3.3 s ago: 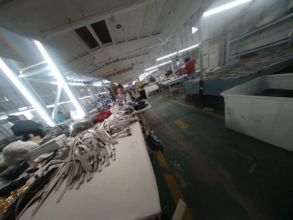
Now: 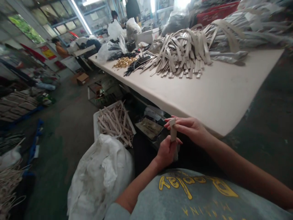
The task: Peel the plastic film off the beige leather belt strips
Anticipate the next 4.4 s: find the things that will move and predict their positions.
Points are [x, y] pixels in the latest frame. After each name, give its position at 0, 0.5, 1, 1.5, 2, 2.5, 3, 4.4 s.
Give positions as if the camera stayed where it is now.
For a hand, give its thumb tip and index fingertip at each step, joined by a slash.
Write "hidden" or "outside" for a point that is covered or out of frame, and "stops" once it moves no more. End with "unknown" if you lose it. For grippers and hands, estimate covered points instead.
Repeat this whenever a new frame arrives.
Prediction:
single beige leather strip: [173, 131] [144, 132] [96, 120] hidden hidden hidden hidden hidden
translucent white plastic film sleeve: hidden hidden hidden hidden hidden [131, 139] [158, 146] [159, 142]
left hand: [176, 141]/[181, 143] [148, 136]/[151, 135] [100, 124]/[93, 122] [100, 171]/[101, 172] [100, 155]/[98, 154] [130, 143]/[132, 141] [148, 145]/[149, 146] [161, 142]/[160, 137]
right hand: [174, 127]/[168, 129] [175, 129]/[165, 131] [183, 141]/[177, 139] [170, 149]/[167, 147] [166, 153]/[164, 154] [166, 141]/[161, 139] [156, 147]/[149, 140] [153, 129]/[155, 132]

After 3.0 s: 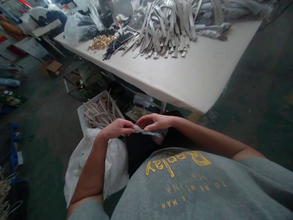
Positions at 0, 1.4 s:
left hand: [136, 131]/[138, 132] [150, 126]/[149, 122]
right hand: [144, 133]/[137, 127] [141, 115]/[143, 118]

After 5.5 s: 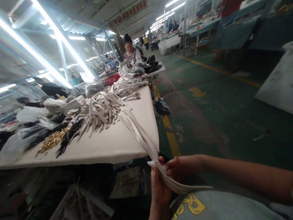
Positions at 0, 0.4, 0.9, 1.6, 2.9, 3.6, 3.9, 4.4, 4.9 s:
translucent white plastic film sleeve: [152, 164] [145, 162] [161, 161] [122, 199] [133, 198] [134, 202] [145, 204] [134, 201] [125, 203]
bunch of beige leather strips: [156, 159] [156, 156] [154, 142] [150, 176] [144, 176] [144, 172] [136, 183] [131, 177] [143, 177]
left hand: [156, 163]/[161, 159] [160, 169]/[161, 164] [168, 161]/[170, 161] [119, 199]/[118, 200] [135, 199]/[137, 198] [133, 200]/[134, 195] [144, 198]/[141, 190] [135, 199]/[139, 200] [123, 200]/[127, 202]
right hand: [168, 164]/[166, 174] [138, 126]/[132, 137] [121, 106]/[117, 109] [153, 189]/[166, 192] [146, 193]/[151, 187] [144, 187]/[149, 182] [138, 198]/[137, 194] [132, 191]/[134, 186] [144, 195]/[148, 189]

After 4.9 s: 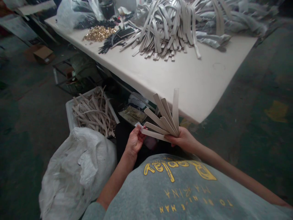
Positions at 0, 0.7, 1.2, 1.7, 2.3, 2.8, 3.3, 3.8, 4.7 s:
translucent white plastic film sleeve: [140, 127] [139, 128] [140, 126] [151, 130] [142, 128] [149, 129] [146, 129] [151, 131] [146, 129]
bunch of beige leather strips: [169, 127] [172, 129] [166, 127] [157, 122] [164, 123] [172, 124] [162, 120] [163, 125] [163, 124]
left hand: [139, 124]/[141, 127] [144, 129]/[143, 130] [152, 129]/[149, 132] [153, 128]/[151, 131] [147, 126]/[144, 130] [149, 128]/[148, 130] [147, 129]/[146, 130] [155, 132]/[152, 134] [150, 129]/[147, 130]
right hand: [164, 138]/[166, 136] [168, 142]/[167, 139] [163, 137]/[162, 134] [160, 132]/[159, 130] [162, 134]/[161, 130] [172, 136]/[173, 133] [162, 132]/[162, 130] [164, 136]/[168, 138] [162, 136]/[163, 136]

